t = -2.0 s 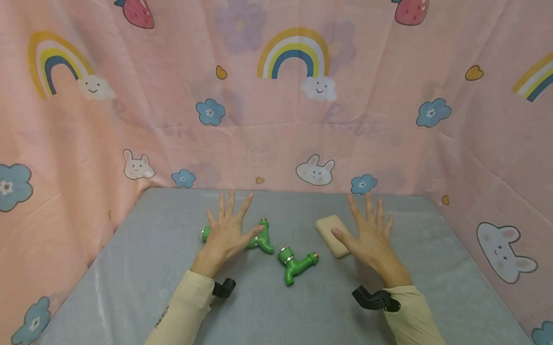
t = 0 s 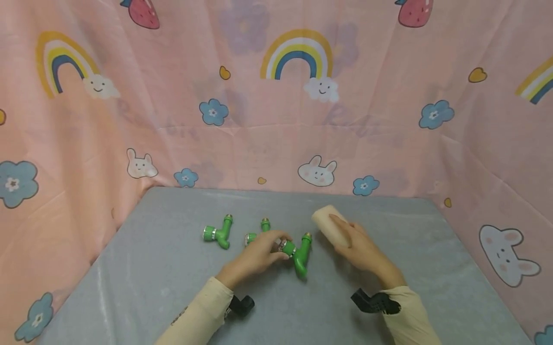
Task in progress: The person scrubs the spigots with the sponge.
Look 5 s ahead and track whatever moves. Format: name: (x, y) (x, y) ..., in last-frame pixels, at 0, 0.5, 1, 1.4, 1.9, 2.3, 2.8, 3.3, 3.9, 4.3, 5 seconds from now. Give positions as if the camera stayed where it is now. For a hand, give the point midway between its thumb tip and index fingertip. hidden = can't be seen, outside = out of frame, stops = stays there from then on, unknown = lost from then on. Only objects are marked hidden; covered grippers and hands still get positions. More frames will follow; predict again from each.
beige rectangular sponge: (332, 227) (308, 223) (319, 219) (327, 221) (315, 222) (314, 217) (328, 215) (314, 219) (307, 219) (322, 215) (312, 215)
green spigot: (299, 255) (289, 233) (289, 237) (290, 238) (291, 240) (291, 238) (291, 229) (290, 225) (279, 212) (280, 209) (281, 214)
left hand: (298, 247) (291, 228) (291, 227) (293, 233) (293, 235) (293, 230) (289, 223) (290, 226) (285, 215) (281, 216) (279, 218)
right hand: (340, 229) (317, 230) (327, 224) (333, 223) (323, 226) (324, 222) (333, 219) (321, 221) (317, 222) (327, 219) (321, 222)

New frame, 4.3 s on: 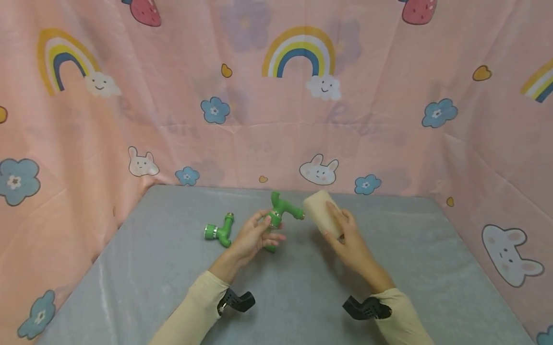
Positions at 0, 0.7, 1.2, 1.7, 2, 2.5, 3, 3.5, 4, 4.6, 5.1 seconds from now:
beige rectangular sponge: (324, 214) (313, 214) (323, 210) (322, 215) (305, 218) (309, 216) (314, 219) (298, 222) (324, 210) (323, 211) (307, 220)
green spigot: (282, 208) (282, 213) (288, 227) (284, 230) (281, 233) (281, 232) (286, 223) (277, 230) (289, 228) (287, 229) (280, 229)
left hand: (283, 215) (280, 217) (284, 228) (285, 225) (284, 219) (279, 220) (290, 226) (295, 230) (291, 230) (290, 232) (286, 232)
right hand: (328, 218) (322, 221) (328, 219) (327, 220) (317, 223) (318, 223) (321, 224) (311, 229) (329, 217) (328, 220) (315, 227)

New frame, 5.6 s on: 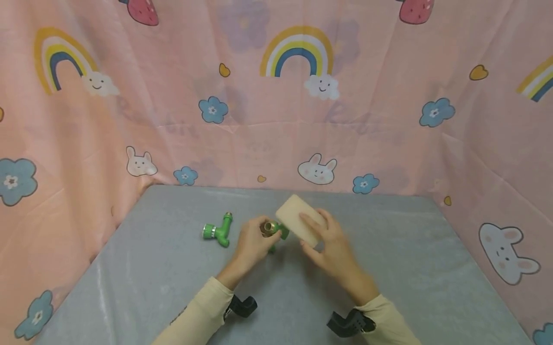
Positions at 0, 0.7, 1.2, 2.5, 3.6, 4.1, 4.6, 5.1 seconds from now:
beige rectangular sponge: (301, 219) (306, 218) (327, 214) (311, 211) (301, 218) (320, 220) (309, 222) (312, 220)
left hand: (286, 229) (290, 226) (286, 220) (279, 216) (279, 211) (281, 213) (284, 215) (288, 218)
right hand: (312, 224) (320, 220) (336, 214) (322, 218) (313, 223) (328, 220) (320, 223) (323, 221)

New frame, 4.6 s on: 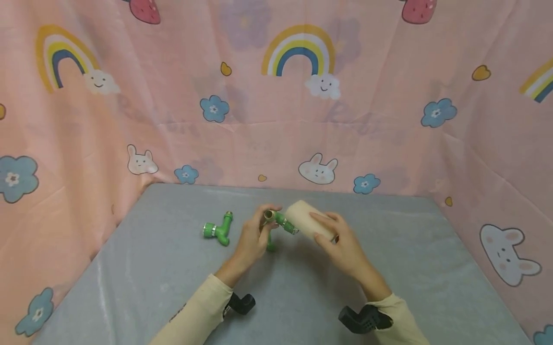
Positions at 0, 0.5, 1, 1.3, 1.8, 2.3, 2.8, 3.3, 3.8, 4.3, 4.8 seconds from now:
beige rectangular sponge: (309, 221) (313, 220) (324, 215) (300, 217) (318, 208) (312, 213) (300, 217) (307, 211) (321, 207) (310, 220) (298, 229)
left hand: (285, 215) (288, 218) (283, 212) (277, 211) (273, 208) (267, 204) (285, 208) (284, 209) (278, 211) stops
right hand: (320, 223) (324, 221) (333, 216) (313, 223) (323, 217) (317, 221) (308, 225) (316, 221) (322, 218) (319, 228) (310, 236)

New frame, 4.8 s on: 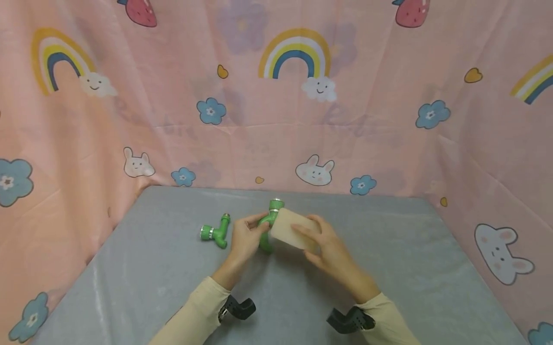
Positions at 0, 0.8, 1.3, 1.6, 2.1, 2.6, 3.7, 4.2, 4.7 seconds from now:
beige rectangular sponge: (295, 230) (321, 219) (322, 220) (322, 219) (321, 219) (317, 222) (297, 225) (303, 216) (322, 210)
green spigot: (272, 215) (289, 239) (297, 254) (295, 255) stops
green spigot: (265, 244) (265, 244) (265, 244) (265, 244) (265, 244) (256, 240) (268, 224) (279, 228) (278, 227)
left hand: (276, 217) (289, 234) (298, 245) (298, 244) (282, 225) (263, 229) (279, 219) (283, 216) (284, 220)
right hand: (307, 237) (332, 225) (332, 225) (332, 225) (330, 225) (326, 228) (307, 229) (316, 222) (326, 218)

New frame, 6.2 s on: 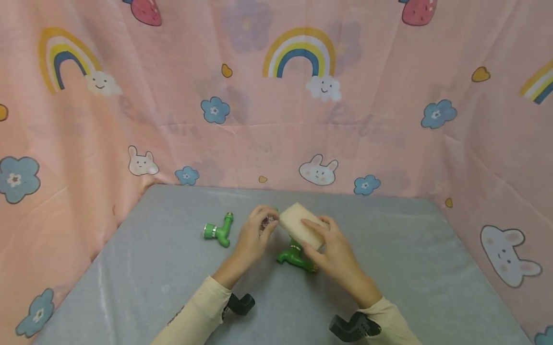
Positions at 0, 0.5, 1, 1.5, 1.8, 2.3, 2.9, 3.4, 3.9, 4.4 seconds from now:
beige rectangular sponge: (302, 225) (311, 218) (323, 210) (322, 213) (311, 213) (330, 212) (326, 213) (320, 215) (317, 211) (331, 209)
green spigot: (270, 219) (281, 215) (288, 225) (288, 227) (286, 226) (290, 225) (290, 224) (290, 220) (284, 209) (284, 209)
left hand: (288, 221) (280, 210) (284, 209) (287, 212) (289, 214) (290, 214) (286, 211) (283, 212) (284, 214) (287, 217)
right hand: (313, 230) (321, 224) (327, 218) (328, 218) (323, 218) (335, 215) (331, 216) (328, 218) (328, 216) (337, 213)

